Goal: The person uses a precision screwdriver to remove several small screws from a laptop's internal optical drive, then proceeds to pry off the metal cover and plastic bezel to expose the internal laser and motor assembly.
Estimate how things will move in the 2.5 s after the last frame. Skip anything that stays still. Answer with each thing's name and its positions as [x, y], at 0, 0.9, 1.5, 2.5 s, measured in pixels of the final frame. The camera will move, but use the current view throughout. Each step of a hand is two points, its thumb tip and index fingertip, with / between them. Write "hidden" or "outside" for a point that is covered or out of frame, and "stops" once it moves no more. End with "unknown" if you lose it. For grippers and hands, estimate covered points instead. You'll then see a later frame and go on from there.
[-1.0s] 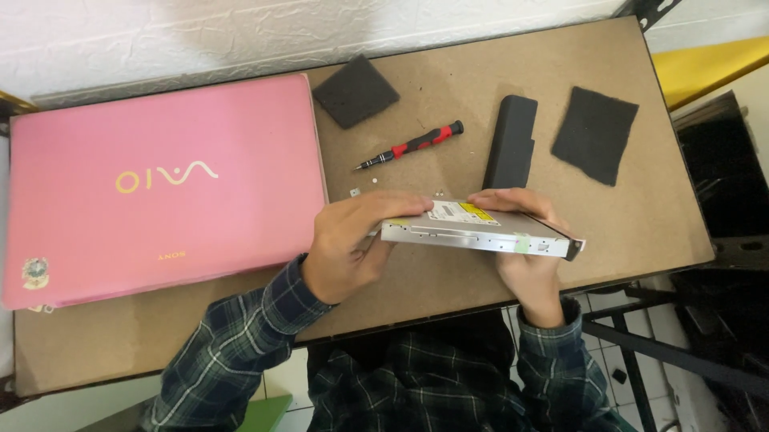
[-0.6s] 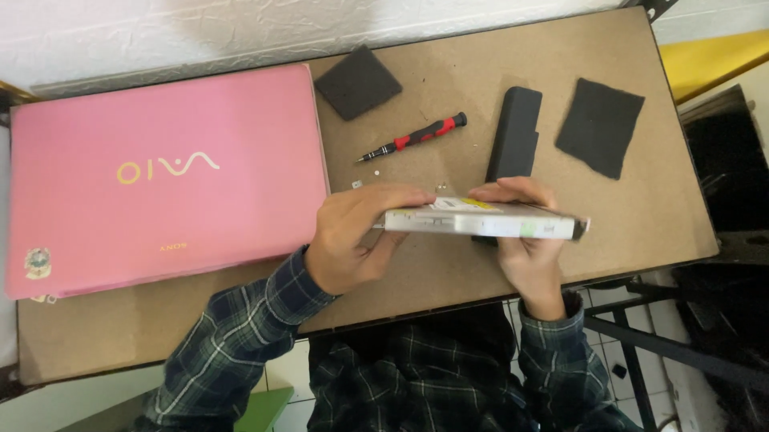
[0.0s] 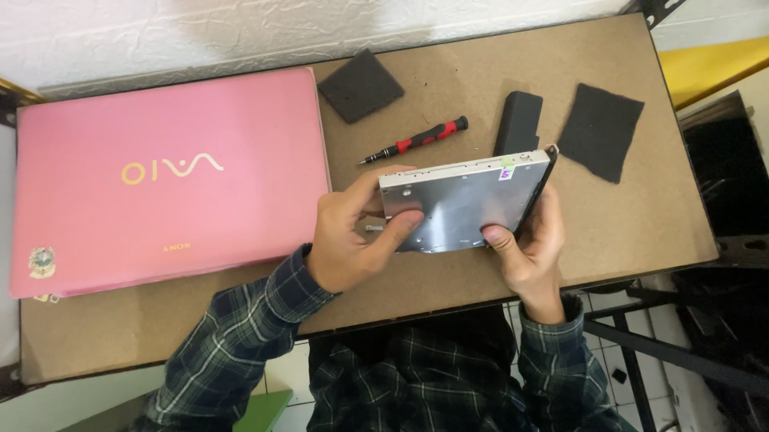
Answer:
silver laptop optical drive: [464, 204] [488, 222] [465, 224] [451, 183]
left hand: [417, 217]/[411, 175] [425, 231]/[430, 209] [438, 233]/[448, 189] [404, 206]/[360, 190]
right hand: [486, 227]/[524, 171] [482, 218]/[514, 173] [481, 244]/[517, 152] [508, 230]/[457, 159]

